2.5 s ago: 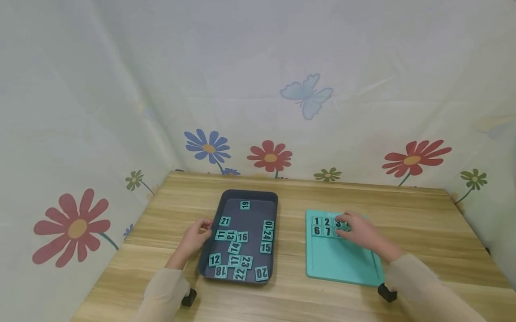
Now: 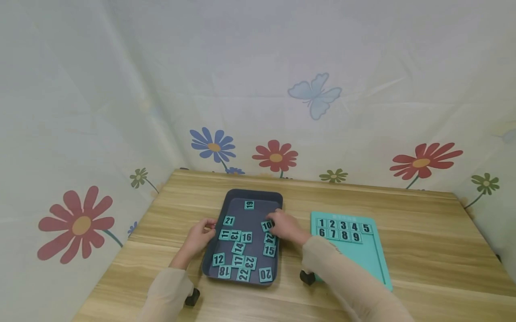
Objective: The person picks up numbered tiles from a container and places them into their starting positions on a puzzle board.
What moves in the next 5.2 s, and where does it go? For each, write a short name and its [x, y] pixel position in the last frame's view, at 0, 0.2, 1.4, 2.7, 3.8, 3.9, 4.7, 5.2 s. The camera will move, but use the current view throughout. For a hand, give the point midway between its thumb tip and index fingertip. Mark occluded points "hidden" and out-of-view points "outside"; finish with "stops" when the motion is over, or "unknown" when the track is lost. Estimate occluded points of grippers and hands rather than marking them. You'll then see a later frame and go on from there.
teal number 10 tile: [267, 226] [268, 226] [317, 221] [369, 238] stops
right hand: [263, 223] [262, 224] [310, 219] [361, 235] [319, 220] [315, 219] [282, 222] [268, 231]

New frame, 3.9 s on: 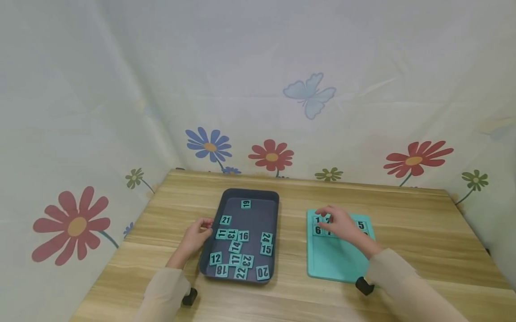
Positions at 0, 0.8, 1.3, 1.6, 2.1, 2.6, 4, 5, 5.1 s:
teal number 11 tile: [222, 234] [222, 234] [222, 234] [222, 234] [222, 234] [222, 234] [222, 234] [237, 226] [240, 225]
right hand: [310, 217] [278, 221] [265, 230] [259, 238] [252, 246] [251, 248] [227, 237] [233, 234] [235, 234]

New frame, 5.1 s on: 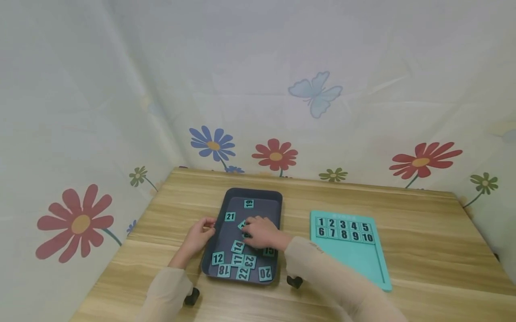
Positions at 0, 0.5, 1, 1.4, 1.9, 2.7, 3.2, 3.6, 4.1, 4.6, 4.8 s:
teal number 11 tile: [243, 225] [246, 227] [248, 227] [247, 227] [267, 226] [320, 237] [322, 243] stops
right hand: [238, 234] [243, 226] [243, 225] [244, 225] [264, 224] [314, 234] [316, 241] [314, 240] [285, 231] [242, 239] [228, 246]

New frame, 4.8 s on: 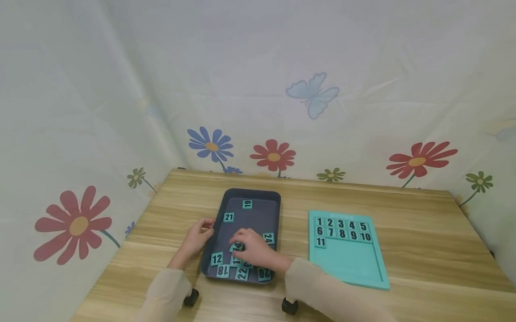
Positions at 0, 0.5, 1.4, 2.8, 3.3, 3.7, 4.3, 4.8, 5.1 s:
teal number 12 tile: [217, 259] [217, 259] [221, 253] [269, 246] [308, 239] [330, 238] [333, 242] stops
right hand: [227, 246] [212, 259] [217, 251] [263, 243] [301, 237] [322, 236] [326, 239] [324, 241] [315, 236]

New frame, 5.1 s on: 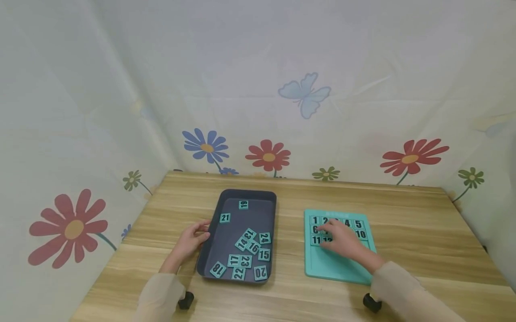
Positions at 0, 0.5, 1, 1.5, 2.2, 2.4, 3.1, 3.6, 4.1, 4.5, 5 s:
teal number 13 tile: [250, 234] [250, 234] [250, 234] [244, 232] [243, 232] [244, 232] [269, 228] [310, 229] [339, 238] [339, 241] [340, 243]
right hand: [311, 235] [274, 231] [247, 233] [240, 229] [238, 230] [238, 229] [264, 226] [302, 227] [331, 235] [332, 239] [325, 236]

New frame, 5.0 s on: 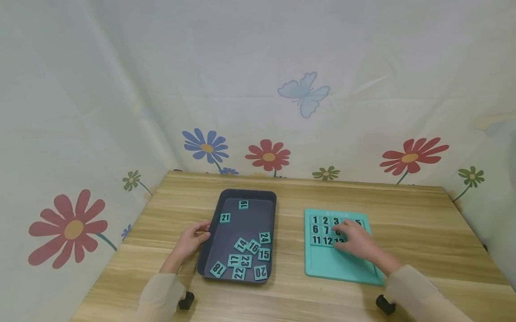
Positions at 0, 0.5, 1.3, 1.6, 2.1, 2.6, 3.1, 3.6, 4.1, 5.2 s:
teal number 14 tile: [241, 245] [241, 245] [241, 245] [241, 245] [239, 246] [241, 244] [264, 239] [299, 236] [335, 238] [351, 243]
right hand: [325, 235] [295, 228] [242, 234] [237, 240] [234, 243] [236, 240] [258, 237] [292, 235] [326, 236] [342, 242]

